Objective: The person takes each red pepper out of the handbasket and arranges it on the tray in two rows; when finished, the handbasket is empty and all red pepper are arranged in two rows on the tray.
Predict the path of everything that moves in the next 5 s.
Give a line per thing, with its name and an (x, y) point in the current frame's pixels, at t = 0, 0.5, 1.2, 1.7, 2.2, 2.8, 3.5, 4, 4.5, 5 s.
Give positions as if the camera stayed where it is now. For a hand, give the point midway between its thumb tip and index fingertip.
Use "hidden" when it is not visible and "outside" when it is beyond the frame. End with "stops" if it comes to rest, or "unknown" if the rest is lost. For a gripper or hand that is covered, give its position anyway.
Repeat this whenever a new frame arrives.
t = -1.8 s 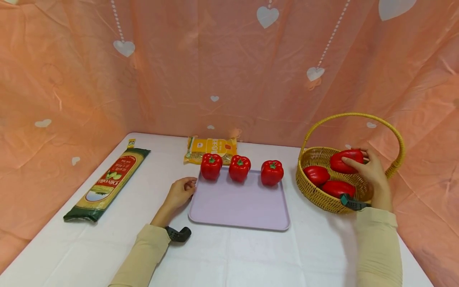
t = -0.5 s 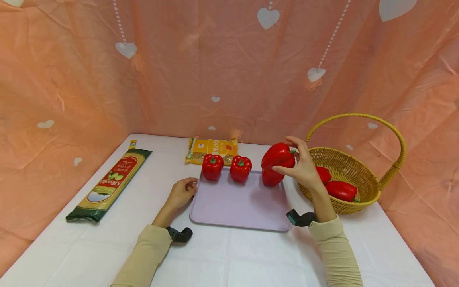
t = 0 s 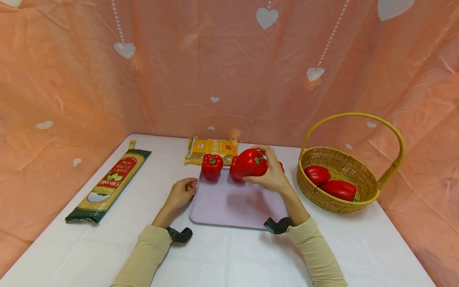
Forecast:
red bell pepper: (249, 163) (226, 168) (211, 182) stops
right hand: (246, 162) (221, 166) (207, 181) (205, 184) (204, 185) (209, 183) (211, 184) (211, 183) (212, 182) (234, 166)

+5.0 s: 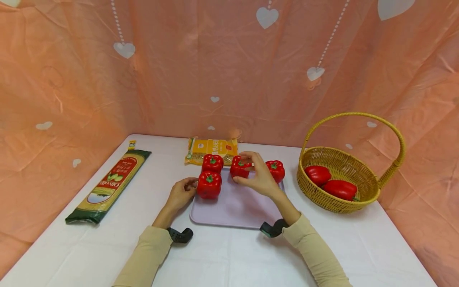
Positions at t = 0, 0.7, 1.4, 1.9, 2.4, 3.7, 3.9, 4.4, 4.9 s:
red bell pepper: (318, 175) (318, 175) (318, 175) (318, 175) (317, 174) (323, 159) (325, 154) (313, 153) (289, 162)
right hand: (235, 166) (303, 145) (319, 149) (318, 155) (311, 168) (324, 155) (324, 149) (311, 149) (287, 160)

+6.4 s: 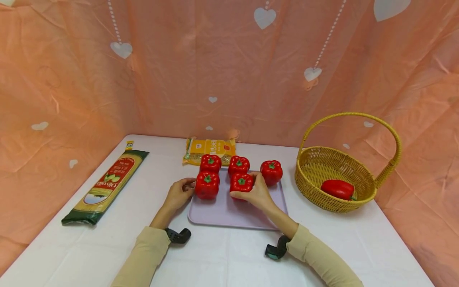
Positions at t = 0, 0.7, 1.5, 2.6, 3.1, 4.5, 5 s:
right hand: (239, 182) (237, 183) (243, 184) (329, 141) (343, 141) (325, 180) (329, 184)

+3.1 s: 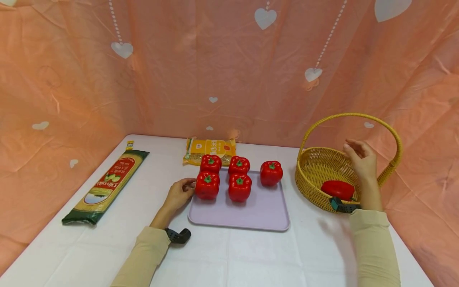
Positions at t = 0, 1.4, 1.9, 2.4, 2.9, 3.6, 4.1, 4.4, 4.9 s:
red bell pepper: (338, 190) (338, 191) (337, 190) (332, 182) (329, 164) (299, 169) (284, 181) (279, 184) (276, 186)
right hand: (343, 142) (325, 180) (329, 184) (329, 175) (327, 159) (296, 164) (279, 177) (274, 180) (270, 182)

